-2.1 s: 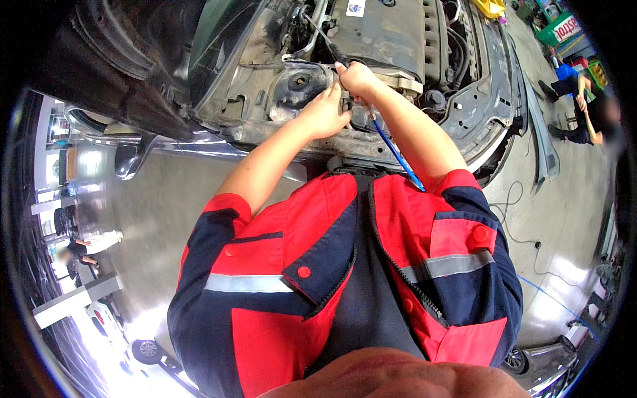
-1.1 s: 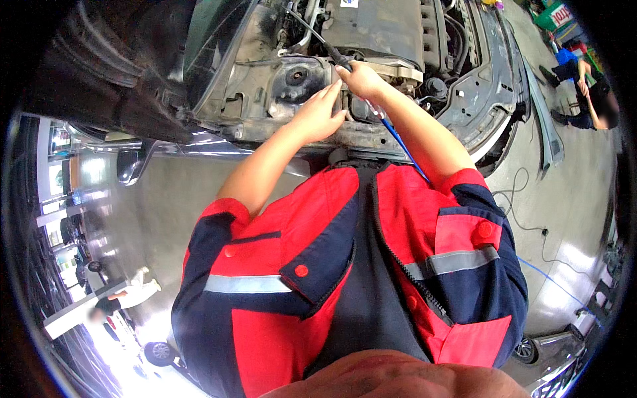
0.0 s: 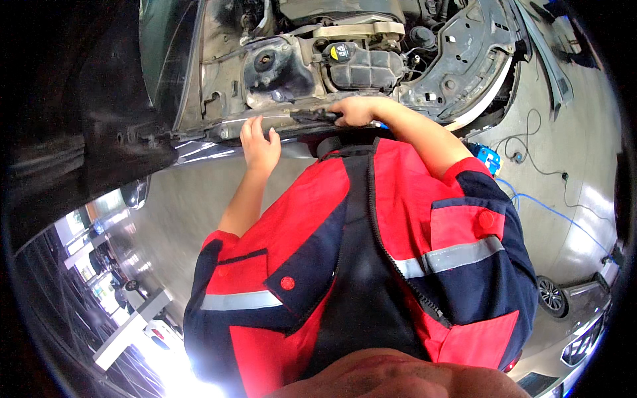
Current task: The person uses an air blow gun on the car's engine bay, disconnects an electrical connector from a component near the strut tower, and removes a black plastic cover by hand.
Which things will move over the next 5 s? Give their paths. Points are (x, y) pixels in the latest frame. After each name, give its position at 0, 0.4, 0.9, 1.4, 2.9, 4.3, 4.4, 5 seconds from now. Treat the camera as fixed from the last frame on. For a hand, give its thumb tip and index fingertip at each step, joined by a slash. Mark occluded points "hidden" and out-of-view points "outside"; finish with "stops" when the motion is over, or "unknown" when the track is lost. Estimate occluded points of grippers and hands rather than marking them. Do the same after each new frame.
air blow gun with blue hose: (311, 116) (322, 99) stops
left hand: (272, 130)/(261, 117) (281, 115)/(275, 102) (258, 66)/(254, 60) (247, 22)/(246, 18) outside/(243, 3) stops
right hand: (337, 125)/(327, 113) (354, 90)/(354, 81) (389, 3)/outside (473, 70)/(486, 86) (465, 69)/(480, 89) stops

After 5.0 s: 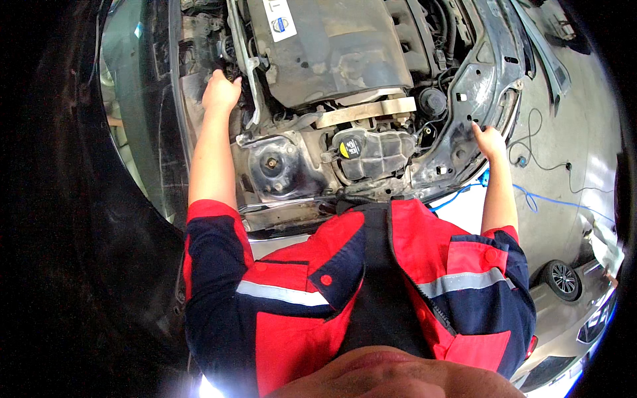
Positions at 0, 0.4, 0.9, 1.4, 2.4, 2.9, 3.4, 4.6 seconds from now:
left hand: (234, 72)/(221, 79) (235, 74)/(223, 80) (233, 74)/(219, 73) (229, 76)/(217, 80) (235, 73)/(227, 80) (237, 71)/(234, 83) (236, 71)/(231, 80) (233, 75)/(227, 78)
right hand: (472, 124)/(485, 136) (472, 124)/(485, 136) (468, 123)/(475, 138) (467, 124)/(471, 138) (472, 124)/(482, 139) (473, 125)/(487, 138) (473, 125)/(486, 138) (471, 125)/(481, 138)

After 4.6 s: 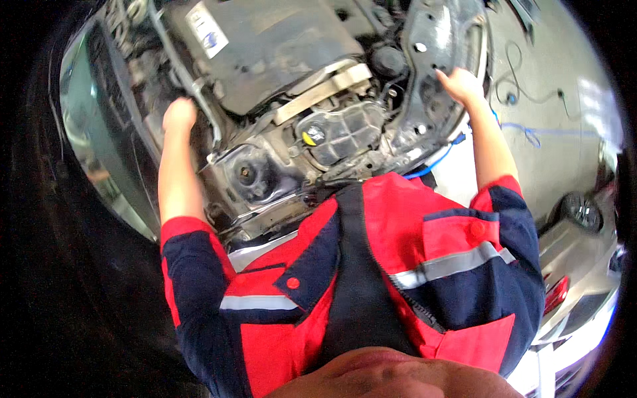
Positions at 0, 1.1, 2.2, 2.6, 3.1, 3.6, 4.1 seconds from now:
small screwdriver: hidden hidden hidden hidden outside outside (464, 76)
left hand: (188, 104)/(185, 108) (384, 250)/(378, 246) (302, 123)/(277, 126) (308, 125)/(279, 131) (315, 125)/(286, 132) (315, 122)/(288, 120) (311, 102)/(289, 100)
right hand: (436, 73)/(453, 84) (477, 207)/(478, 208) outside outside outside outside (467, 71)/(459, 69)

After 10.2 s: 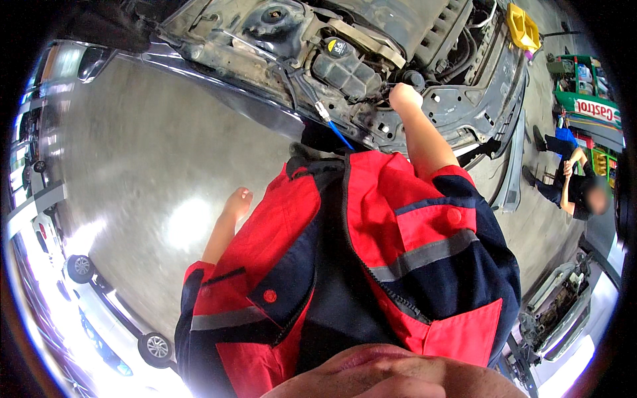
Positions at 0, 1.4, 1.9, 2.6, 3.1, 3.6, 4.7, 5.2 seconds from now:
left hand: (251, 193)/(246, 191) (252, 194)/(248, 193) (252, 195)/(248, 193) (250, 196)/(246, 193) (251, 196)/(247, 194) (248, 201)/(244, 199) (254, 194)/(250, 193) (250, 180)/(249, 177)
right hand: (395, 93)/(397, 95) (394, 96)/(394, 97) (392, 93)/(396, 97) (392, 94)/(398, 95) (396, 96)/(398, 94) (394, 95)/(397, 93) (392, 96)/(394, 94) (395, 107)/(395, 98)

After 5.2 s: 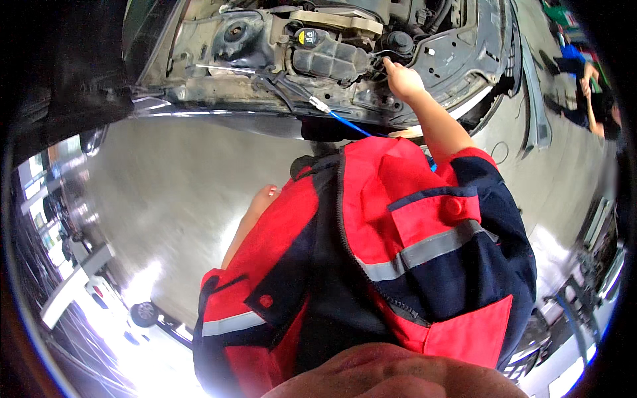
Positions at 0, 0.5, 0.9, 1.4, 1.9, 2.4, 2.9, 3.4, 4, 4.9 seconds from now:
small screwdriver: (275, 192) (245, 151) (261, 128) (214, 34) (238, 6) outside hidden hidden hidden hidden
left hand: (277, 191)/(276, 188) (248, 152)/(246, 148) (257, 128)/(256, 121) (216, 32)/(213, 31) outside outside outside outside (240, 15)/(245, 14) (245, 17)/(246, 15)
right hand: (392, 75)/(389, 65) (392, 111)/(393, 109) (432, 85)/(445, 92) (435, 77)/(451, 88) (228, 18)/(227, 10) (210, 17)/(219, 15) (216, 17)/(222, 13) stops

